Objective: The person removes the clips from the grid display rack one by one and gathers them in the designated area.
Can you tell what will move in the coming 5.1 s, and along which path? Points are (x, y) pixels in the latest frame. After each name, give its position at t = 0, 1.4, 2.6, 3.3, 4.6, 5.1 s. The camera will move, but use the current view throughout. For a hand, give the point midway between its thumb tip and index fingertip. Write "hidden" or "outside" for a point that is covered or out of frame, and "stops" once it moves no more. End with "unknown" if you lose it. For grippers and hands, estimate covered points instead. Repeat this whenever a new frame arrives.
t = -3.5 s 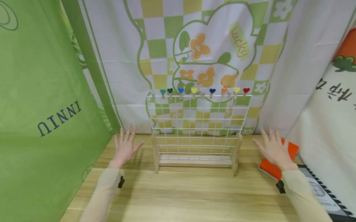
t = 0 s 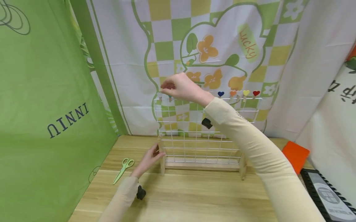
white heart clip: (160, 96) (161, 91) (185, 132) (184, 168) (180, 182) (181, 183)
right hand: (164, 91) (164, 89) (187, 131) (186, 167) (183, 178) (184, 175)

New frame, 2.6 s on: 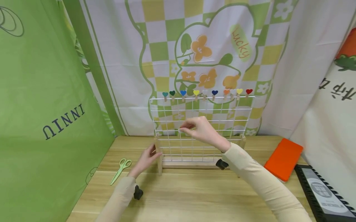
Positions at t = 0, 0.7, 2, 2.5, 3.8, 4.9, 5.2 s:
white heart clip: (180, 131) (180, 167) (177, 181) stops
right hand: (183, 130) (182, 165) (179, 177) (181, 174) (175, 91) (167, 94) (167, 93)

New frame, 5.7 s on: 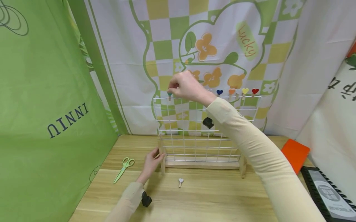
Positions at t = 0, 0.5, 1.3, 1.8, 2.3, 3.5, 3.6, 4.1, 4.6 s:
teal heart clip: (170, 95) (172, 92) (186, 131) (189, 160) (190, 177) (186, 183) stops
right hand: (171, 91) (175, 88) (188, 130) (191, 156) (191, 173) (188, 178) (189, 178) (191, 159) (193, 120)

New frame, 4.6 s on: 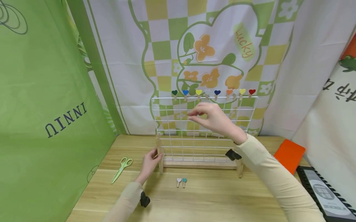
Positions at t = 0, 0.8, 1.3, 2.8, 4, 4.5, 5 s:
dark green heart clip: (175, 94) (174, 93) (175, 94) (191, 157) (190, 181) stops
right hand: (191, 120) (177, 91) (177, 93) (193, 155) (191, 177) (191, 174) (192, 144)

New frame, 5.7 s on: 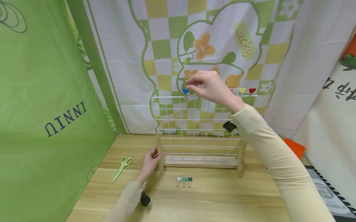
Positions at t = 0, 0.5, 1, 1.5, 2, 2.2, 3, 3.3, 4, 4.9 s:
bright blue heart clip: (185, 93) (186, 93) (185, 94) (185, 93) (189, 114) (191, 129) (196, 176) (195, 180) stops
right hand: (190, 87) (188, 91) (188, 92) (188, 91) (192, 112) (194, 128) (197, 173) (197, 176) (197, 176) (200, 140)

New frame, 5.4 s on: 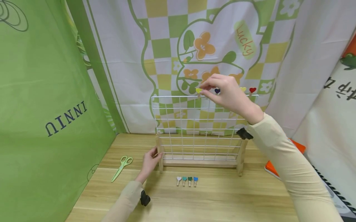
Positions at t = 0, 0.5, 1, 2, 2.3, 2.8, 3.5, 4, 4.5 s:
yellow heart clip: (199, 92) (198, 92) (199, 92) (200, 96) (200, 116) (202, 152) (202, 179) stops
right hand: (203, 92) (200, 90) (200, 91) (202, 95) (203, 114) (203, 150) (204, 175) stops

